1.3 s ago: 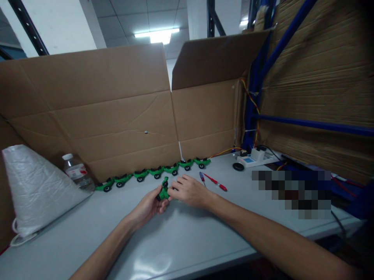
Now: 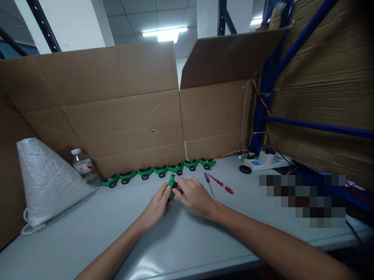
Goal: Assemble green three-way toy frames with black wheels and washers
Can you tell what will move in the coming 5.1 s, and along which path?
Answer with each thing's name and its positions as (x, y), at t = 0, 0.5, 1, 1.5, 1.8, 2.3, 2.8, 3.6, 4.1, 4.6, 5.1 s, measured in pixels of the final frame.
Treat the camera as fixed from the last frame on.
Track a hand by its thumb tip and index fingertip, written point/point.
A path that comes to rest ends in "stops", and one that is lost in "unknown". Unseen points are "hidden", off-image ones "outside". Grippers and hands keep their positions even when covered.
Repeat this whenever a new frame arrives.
green three-way toy frame with black wheels: (172, 186) (173, 186) (173, 186) (174, 199) (175, 193) (172, 183) (170, 186) (171, 202) (174, 195) (172, 187) (172, 190)
left hand: (173, 187)/(174, 193) (172, 185)/(176, 192) (172, 185)/(174, 193) (173, 188)/(176, 198) (174, 188)/(177, 193) (171, 188)/(173, 181) (171, 187)/(175, 188) (171, 189)/(174, 206) (174, 190)/(176, 194) (172, 189)/(174, 189) (172, 188)/(177, 195)

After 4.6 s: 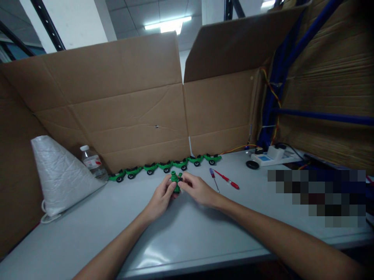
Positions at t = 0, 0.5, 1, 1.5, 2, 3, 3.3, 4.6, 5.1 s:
green three-way toy frame with black wheels: (176, 182) (176, 185) (171, 179) (173, 179) (171, 182) (172, 188) (173, 188) (176, 184) (176, 187)
left hand: (176, 183)/(179, 184) (176, 182)/(181, 190) (167, 174)/(173, 178) (167, 175)/(175, 175) (168, 175)/(172, 181) (171, 179)/(175, 190) (172, 179)/(175, 191) (178, 183)/(179, 184) (178, 182)/(180, 186)
right hand: (179, 184)/(185, 188) (181, 188)/(187, 190) (180, 180)/(185, 175) (183, 178)/(179, 172) (180, 185)/(175, 180) (179, 192)/(176, 191) (179, 192)/(181, 190) (181, 187)/(184, 189) (181, 188)/(184, 189)

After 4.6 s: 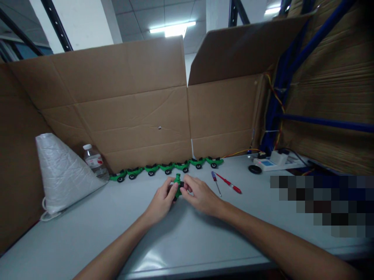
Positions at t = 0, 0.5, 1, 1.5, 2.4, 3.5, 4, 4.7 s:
green three-way toy frame with black wheels: (178, 186) (178, 189) (173, 182) (173, 179) (175, 181) (177, 179) (178, 180) (176, 183)
left hand: (180, 185)/(181, 186) (180, 184)/(182, 188) (174, 179)/(173, 183) (174, 180)/(170, 176) (178, 184)/(170, 185) (177, 186)/(176, 183) stops
right hand: (183, 189)/(186, 191) (183, 190)/(186, 191) (183, 184)/(185, 179) (183, 186)/(184, 182) (182, 187)/(183, 181) (183, 175)/(185, 190) (184, 187)/(184, 178) (185, 190)/(180, 189)

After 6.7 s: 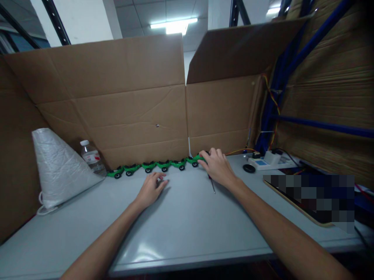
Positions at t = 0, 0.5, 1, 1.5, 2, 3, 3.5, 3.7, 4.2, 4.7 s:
green three-way toy frame with black wheels: (208, 156) (229, 156) (228, 158) (230, 156) (229, 156) (223, 159) stops
green three-way toy frame with black wheels: (116, 173) (116, 173) (116, 173) (116, 173) (116, 173) (116, 173) (114, 174) (110, 174) (129, 160) (174, 184)
left hand: (167, 182)/(167, 177) (167, 182)/(166, 177) (166, 182)/(165, 178) (161, 179)/(161, 176) (158, 177)/(157, 175) (141, 174)/(135, 170) (124, 177)/(118, 171) (122, 178)/(118, 176) (135, 165)/(134, 159) (175, 190)/(178, 183)
right hand: (200, 162)/(202, 157) (220, 160)/(224, 156) (222, 168)/(225, 163) (224, 163)/(227, 160) (225, 162)/(227, 159) (213, 165)/(217, 163) (202, 169)/(204, 167) (202, 170)/(204, 167) (197, 169)/(197, 168) (178, 183)/(182, 188)

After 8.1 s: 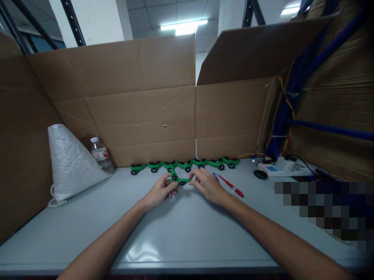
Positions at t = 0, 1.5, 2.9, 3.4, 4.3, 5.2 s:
green three-way toy frame with black wheels: (179, 180) (176, 182) (181, 189) (187, 194) (193, 201) (194, 203)
small purple-handled screwdriver: (216, 177) (216, 177) (216, 177) (207, 177) (188, 176) (187, 178)
left hand: (179, 183)/(176, 181) (173, 176)/(173, 181) (181, 185)/(178, 187) (186, 199)/(183, 192) (192, 205)/(188, 201) (193, 206)/(191, 203)
right hand: (191, 182)/(191, 181) (189, 182)/(188, 183) (189, 178)/(192, 181) (211, 176)/(207, 173) (188, 180)/(187, 170) (183, 182)/(187, 180)

